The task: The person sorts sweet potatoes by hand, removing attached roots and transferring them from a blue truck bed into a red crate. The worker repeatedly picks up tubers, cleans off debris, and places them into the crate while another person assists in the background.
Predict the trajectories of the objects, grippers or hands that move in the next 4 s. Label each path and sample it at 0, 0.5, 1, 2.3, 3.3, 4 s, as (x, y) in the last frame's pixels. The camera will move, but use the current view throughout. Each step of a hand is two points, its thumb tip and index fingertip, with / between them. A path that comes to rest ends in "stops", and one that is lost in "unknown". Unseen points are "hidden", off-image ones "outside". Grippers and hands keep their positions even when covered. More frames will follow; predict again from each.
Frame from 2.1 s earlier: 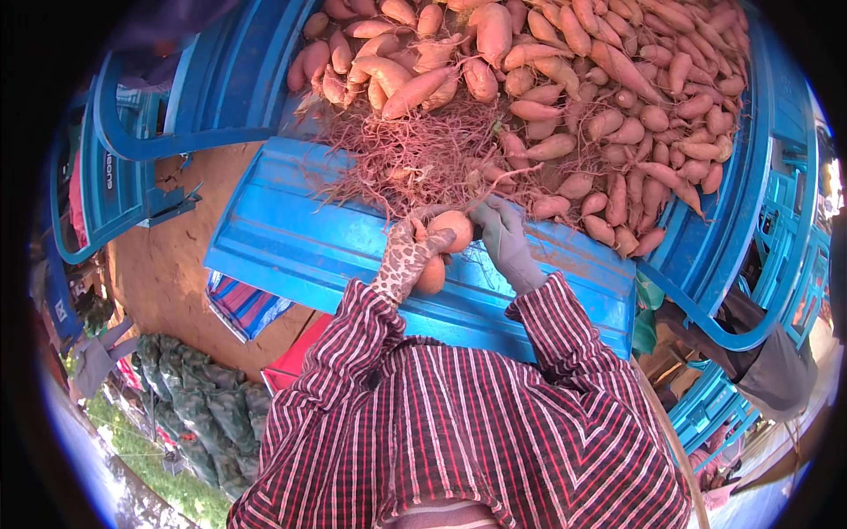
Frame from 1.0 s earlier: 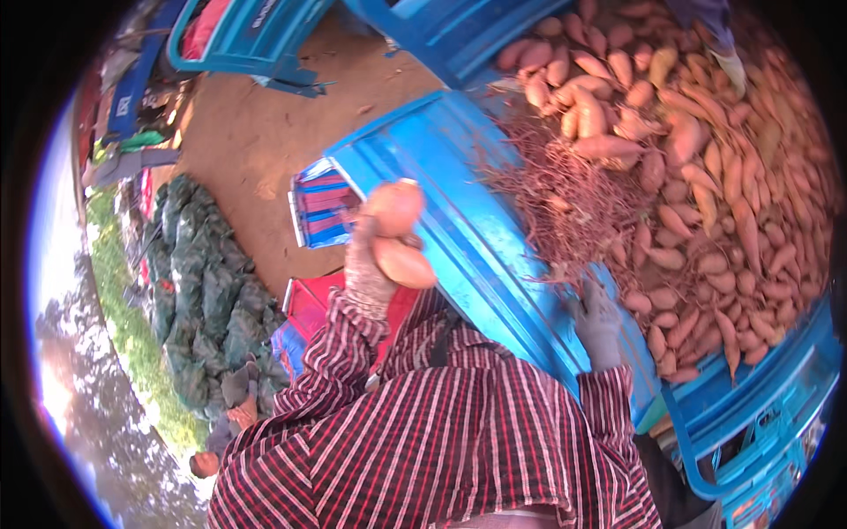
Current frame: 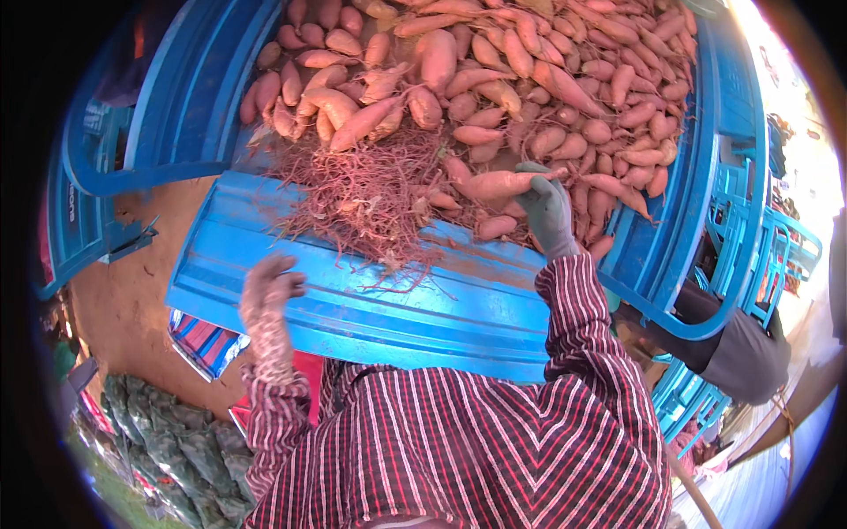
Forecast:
long sweet potato: (500, 185) (437, 271) (407, 279) (330, 280) (233, 361) hidden
short oval sweet potato: (495, 227) (495, 227) (491, 226) (374, 269) (241, 329) hidden
left hand: (277, 277)/(275, 254) (428, 250)/(447, 263) (408, 284)/(417, 267) (313, 269)/(341, 250) (208, 371)/(212, 339) (229, 321)/(238, 305)
right hand: (532, 178)/(523, 166) (457, 228)/(441, 228) (505, 218)/(505, 193) (404, 288)/(405, 270) (471, 256)/(467, 235) (483, 269)/(481, 256)

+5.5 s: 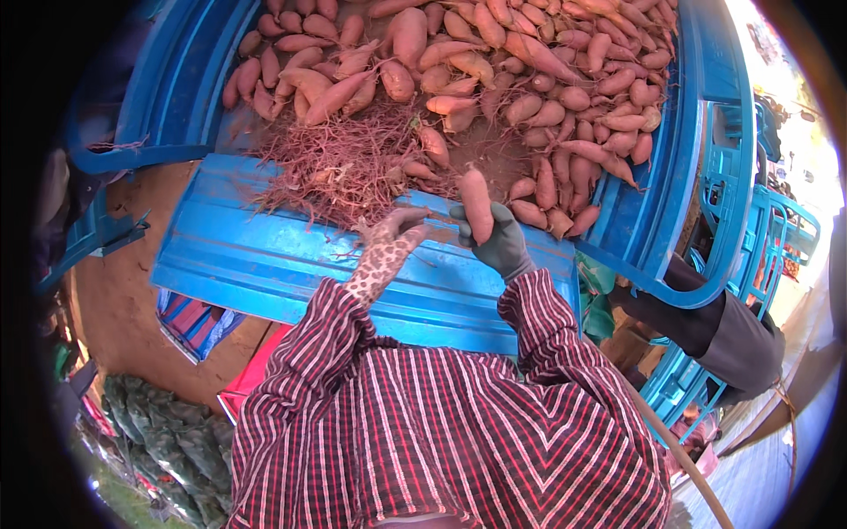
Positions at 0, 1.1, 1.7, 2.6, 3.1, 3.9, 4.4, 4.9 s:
oblong pink sweet potato: (476, 204) (421, 265) (430, 262) (406, 276) (372, 273) (286, 426) hidden hidden
pale orange sweet potato: (528, 213) (511, 220) (413, 220) (394, 230) (348, 230) (272, 424) hidden hidden
small oval sweet potato: (521, 188) (521, 188) (521, 188) (493, 191) (487, 176) (259, 409) hidden hidden
slender sweet potato: (545, 184) (545, 184) (545, 184) (513, 210) (489, 229) (277, 417) hidden hidden
left hand: (423, 226)/(421, 213) (433, 229)/(434, 214) (394, 203)/(439, 217) (379, 212)/(414, 226) (328, 221)/(381, 215) (272, 429)/(270, 416) (249, 373)/(245, 363) (398, 242)/(403, 229)
right hand: (490, 204)/(463, 199) (527, 207)/(512, 194) (532, 185)/(551, 168) (500, 205)/(506, 180) (497, 185)/(469, 173) (256, 415)/(245, 397) (363, 228)/(353, 222) (458, 116)/(464, 101)

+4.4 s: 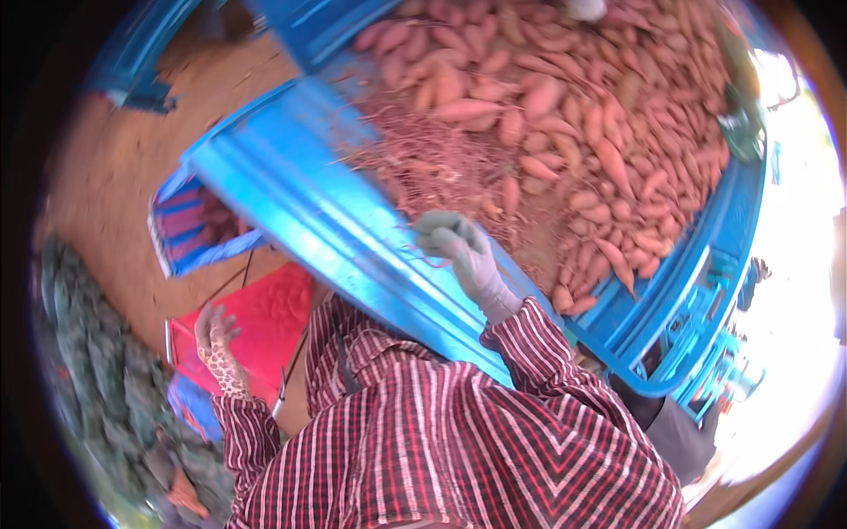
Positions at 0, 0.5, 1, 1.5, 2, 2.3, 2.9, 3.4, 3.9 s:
tapered orange sweet potato: (539, 168) (533, 169) (451, 250) (443, 241) (452, 268) (453, 274) (433, 280) (452, 282) (413, 291)
pointed pink sweet potato: (511, 194) (511, 194) (511, 194) (511, 194) (539, 233) (489, 253) (460, 256) (481, 267) (441, 278)
plump sweet potato with rootlets: (536, 185) (536, 185) (536, 185) (536, 185) (536, 185) (536, 185) (545, 193) (505, 245) (481, 254)
left hand: (219, 321)/(215, 308) (469, 269)/(467, 258) (456, 223)/(442, 204) (461, 244)/(460, 238) (467, 235)/(470, 234) (488, 250)/(480, 241) (443, 234)/(450, 235) (460, 235)/(480, 242) (423, 238)/(451, 242)
right hand: (440, 240)/(427, 228) (535, 183)/(545, 173) (451, 270)/(460, 238) (507, 225)/(521, 216) (536, 246)/(521, 239) (494, 266)/(483, 264) (545, 198)/(544, 187) (535, 247)/(482, 210) (503, 252)/(475, 213)

